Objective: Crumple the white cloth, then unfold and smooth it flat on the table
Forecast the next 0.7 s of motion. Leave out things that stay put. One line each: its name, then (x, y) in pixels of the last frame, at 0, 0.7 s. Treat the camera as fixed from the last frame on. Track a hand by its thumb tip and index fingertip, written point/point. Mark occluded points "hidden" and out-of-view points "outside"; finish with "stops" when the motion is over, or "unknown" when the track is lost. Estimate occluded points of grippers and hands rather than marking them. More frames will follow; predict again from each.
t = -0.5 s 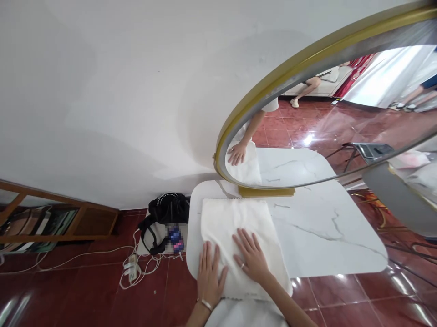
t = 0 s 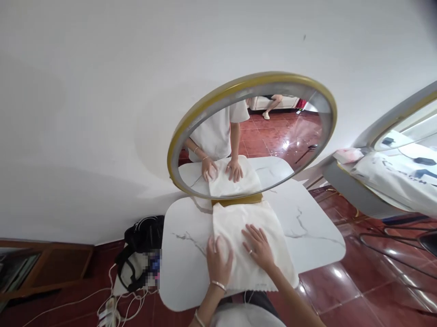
white cloth: (250, 247) (282, 241)
left hand: (228, 246)/(219, 235) (292, 219)/(290, 213)
right hand: (245, 243)/(242, 231) (262, 245)/(267, 221)

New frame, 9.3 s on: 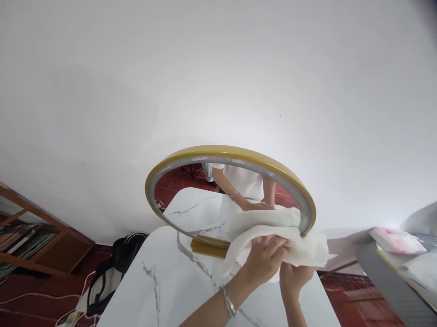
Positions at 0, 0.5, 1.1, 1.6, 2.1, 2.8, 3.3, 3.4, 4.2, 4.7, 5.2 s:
white cloth: (280, 247) (251, 312) (239, 319) (246, 320) (276, 311) outside outside outside outside (276, 303) (285, 305)
left hand: (281, 252)/(287, 253) outside/(236, 319) outside outside outside (268, 296)/(263, 291) outside outside (258, 279)/(254, 260) (257, 249)/(251, 240) (264, 273)/(267, 257)
right hand: (284, 248)/(302, 242) (280, 326)/(275, 313) outside outside (320, 322)/outside outside outside outside (287, 292)/(282, 274) (269, 247)/(269, 238) (287, 282)/(288, 262)

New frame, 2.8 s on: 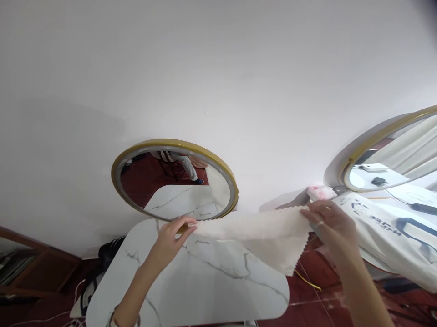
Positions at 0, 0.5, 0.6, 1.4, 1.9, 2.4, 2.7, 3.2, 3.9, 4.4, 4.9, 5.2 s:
white cloth: (263, 234) (248, 303) (248, 304) (241, 273) (238, 257) (241, 255) (240, 249) (242, 249) (245, 239) (246, 273) (248, 253) (241, 276)
left hand: (195, 228)/(197, 229) (183, 292)/(189, 301) (186, 280)/(193, 289) (223, 243)/(221, 231) (225, 223)/(221, 218) (229, 238)/(231, 226) (240, 225)/(238, 214) (232, 257)/(230, 240) (236, 245)/(233, 231) (234, 286)/(232, 265) (235, 265)/(233, 246) (229, 288)/(227, 267)
right hand: (304, 213)/(312, 211) (340, 291)/(339, 278) (330, 276)/(332, 266) (243, 245)/(241, 235) (234, 220)/(235, 214) (245, 240)/(245, 226) (247, 223)/(249, 212) (253, 246)/(251, 231) (254, 237)/(254, 224) (259, 284)/(260, 262) (257, 263)/(258, 244) (255, 289)/(255, 266)

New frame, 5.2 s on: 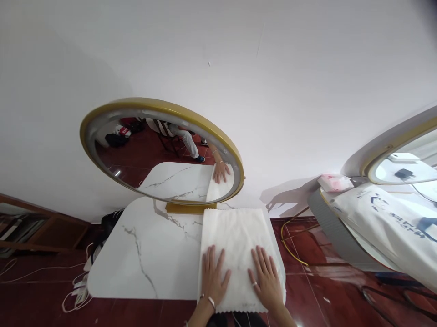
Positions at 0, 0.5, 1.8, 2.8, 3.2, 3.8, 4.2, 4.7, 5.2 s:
white cloth: (238, 258) (237, 252) (180, 257) (144, 251) (141, 252) (157, 231) (146, 244) (156, 228) (139, 255)
left hand: (224, 267)/(224, 249) (219, 223)/(214, 210) (209, 228)/(211, 214) (177, 228)/(181, 213) (158, 223)/(160, 211) (163, 205)/(165, 197) (150, 224)/(149, 211) (152, 210)/(151, 201) (117, 272)/(115, 253)
right hand: (250, 270)/(253, 251) (243, 268)/(242, 248) (187, 277)/(188, 256) (141, 280)/(148, 254) (156, 237)/(157, 223) (167, 204)/(173, 200) (161, 218)/(166, 208) (163, 204)/(167, 201) (134, 270)/(136, 250)

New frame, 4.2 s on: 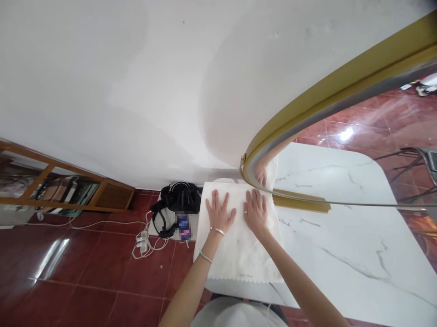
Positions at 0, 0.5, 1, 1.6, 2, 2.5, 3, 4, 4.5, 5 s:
white cloth: (238, 233) (238, 212) (237, 245) (236, 210) (233, 251) (266, 242) (233, 252) (235, 250) (284, 251) (293, 244)
left hand: (234, 209)/(228, 193) (229, 192)/(223, 180) (214, 259)/(210, 241) (217, 222)/(213, 206) (212, 263)/(208, 246) (242, 247)/(241, 229) (210, 262)/(205, 246) (214, 257)/(212, 245) (254, 256)/(255, 237) (275, 205)/(267, 208)
right hand: (247, 203)/(248, 192) (242, 186)/(242, 181) (234, 260)/(234, 240) (238, 199)/(244, 185) (235, 253)/(235, 235) (265, 250)/(269, 234) (228, 270)/(226, 250) (235, 277)/(233, 251) (286, 275)/(282, 252) (277, 266)/(274, 253)

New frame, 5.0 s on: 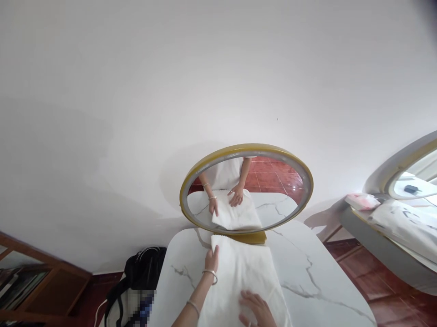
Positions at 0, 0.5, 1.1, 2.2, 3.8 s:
white cloth: (246, 282) (219, 266) (227, 188) (218, 197) (234, 192)
left hand: (221, 241)/(221, 249) (230, 253)/(237, 246) (208, 147)/(210, 145) (207, 170)/(209, 157) (206, 175)/(199, 161)
right hand: (239, 318)/(238, 304) (221, 274)/(217, 264) (226, 186)/(238, 168) (227, 202)/(228, 189) (250, 184)/(244, 186)

